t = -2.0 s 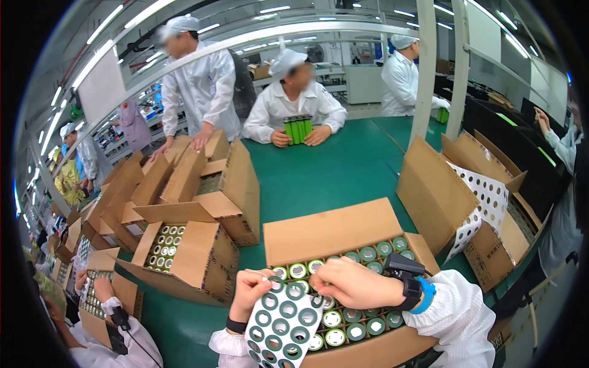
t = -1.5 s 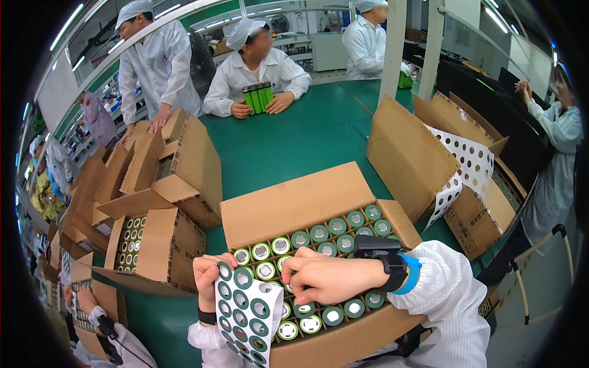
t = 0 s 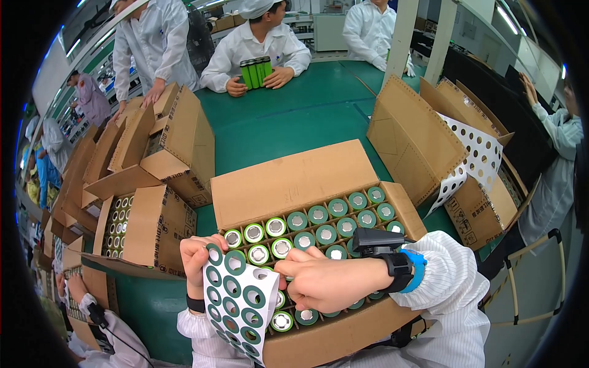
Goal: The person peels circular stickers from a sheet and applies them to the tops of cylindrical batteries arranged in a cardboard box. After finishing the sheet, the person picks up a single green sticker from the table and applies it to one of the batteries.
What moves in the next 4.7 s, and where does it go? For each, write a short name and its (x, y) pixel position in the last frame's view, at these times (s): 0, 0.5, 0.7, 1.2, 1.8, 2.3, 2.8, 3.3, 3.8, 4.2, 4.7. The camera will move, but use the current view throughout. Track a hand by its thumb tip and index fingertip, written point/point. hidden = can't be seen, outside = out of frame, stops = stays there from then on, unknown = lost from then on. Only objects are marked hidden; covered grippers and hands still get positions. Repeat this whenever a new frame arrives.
white sheet of green ring stickers: (239, 302) (240, 301) (240, 301) (240, 301) (240, 302) (240, 302) (240, 302) (238, 300) (235, 273) (231, 266) (233, 263)
green ring sticker: (214, 254) (215, 254) (215, 254) (215, 253) (215, 254) (215, 254) (215, 254) (215, 256) (214, 247) (212, 247) (227, 245)
left hand: (202, 251)/(215, 261) (203, 251)/(212, 259) (203, 251)/(212, 260) (205, 251)/(213, 260) (203, 251)/(211, 259) (204, 251)/(214, 261) (204, 251)/(214, 262) (204, 255)/(206, 256) (204, 245)/(214, 242) (226, 235)/(235, 232) (220, 236)/(233, 234)
right hand: (303, 303)/(312, 301) (304, 303)/(312, 302) (303, 304)/(313, 303) (302, 305)/(311, 300) (301, 304)/(311, 298) (300, 304)/(308, 297) (300, 303)/(298, 293) (301, 307)/(290, 292) (299, 302)/(296, 294) (298, 317)/(295, 306) (303, 317)/(302, 307)

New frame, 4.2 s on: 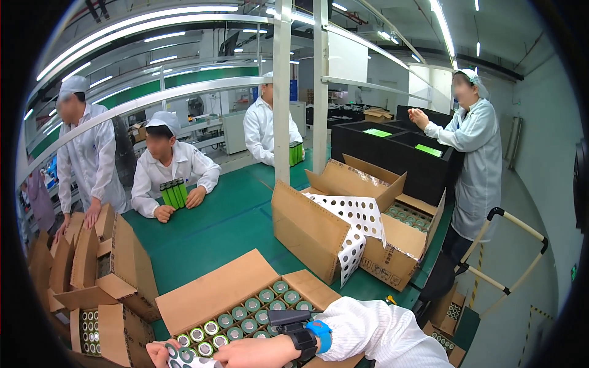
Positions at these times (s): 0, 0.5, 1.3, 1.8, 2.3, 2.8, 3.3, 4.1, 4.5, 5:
white sheet of green ring stickers: (191, 362) (192, 360) outside stops
green ring sticker: (187, 354) (196, 352) (214, 346) (225, 346) stops
green ring sticker: (171, 350) (182, 346) (202, 339) (207, 341) stops
left hand: (179, 340)/(186, 336) (175, 340)/(185, 339) (199, 341)/(194, 352) (204, 344)/(196, 354) (203, 343)/(198, 353) stops
right hand: outside outside (226, 360)/(216, 350) (223, 348)/(219, 342) (233, 363)/(215, 339) (232, 357)/(220, 340) (225, 345)/(219, 335) (228, 344)/(222, 336) stops

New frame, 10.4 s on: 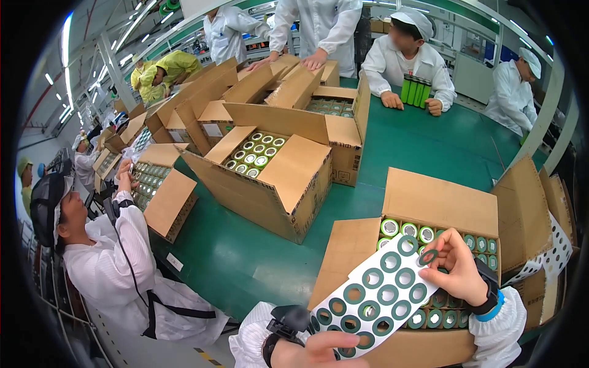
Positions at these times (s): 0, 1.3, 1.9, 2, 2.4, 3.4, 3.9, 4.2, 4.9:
white sheet of green ring stickers: (370, 296) (352, 282) (354, 279) (354, 279) hidden hidden (355, 280) stops
green ring sticker: (408, 246) (356, 222) (355, 220) (355, 221) hidden hidden (356, 221) stops
left hand: outside (366, 230)/(364, 224) stops
right hand: (421, 275)/(439, 251) (414, 289)/(418, 286) (414, 289)/(421, 289) (414, 289)/(421, 289) (414, 289)/(420, 289) (413, 288)/(419, 287) (415, 288)/(420, 288) (416, 289)/(420, 286) (413, 285)/(425, 269)

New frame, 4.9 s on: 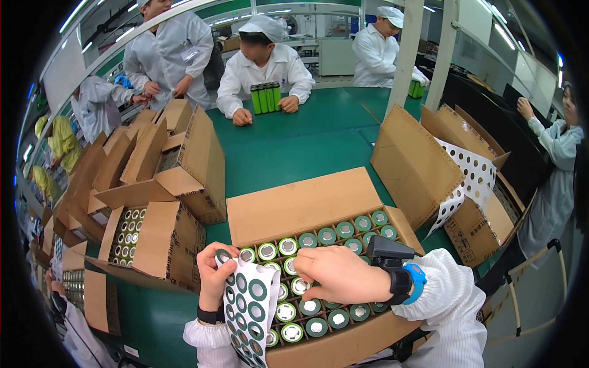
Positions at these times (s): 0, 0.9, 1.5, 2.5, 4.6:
white sheet of green ring stickers: (248, 309) (251, 298) (277, 325) (275, 328) (250, 306)
green ring sticker: (224, 258) (229, 255) (277, 299) (281, 294) hidden
left hand: (234, 262)/(233, 255) (239, 259)/(237, 252) (284, 311)/(280, 296) (276, 299)/(276, 290) (222, 254)/(224, 254)
right hand: (309, 295)/(310, 277) (303, 298)/(309, 291) (285, 291)/(280, 284) (291, 292)/(288, 286) unknown

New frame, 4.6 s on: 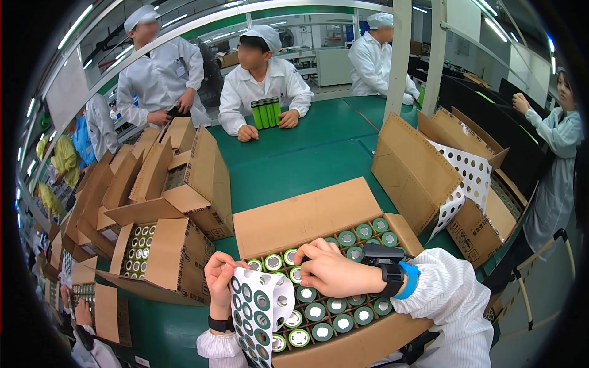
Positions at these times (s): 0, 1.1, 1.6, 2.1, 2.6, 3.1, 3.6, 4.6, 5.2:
white sheet of green ring stickers: (258, 313) (256, 310) (266, 311) (267, 310) (270, 310) (266, 316) (270, 318) (257, 305) hidden
left hand: (230, 265)/(232, 265) (229, 264)/(232, 263) (242, 261)/(246, 258) (242, 258)/(246, 257) (253, 260)/(253, 261) (266, 279)/(267, 256) (272, 288)/(270, 274) (241, 322)/(239, 266) (243, 310)/(247, 273)

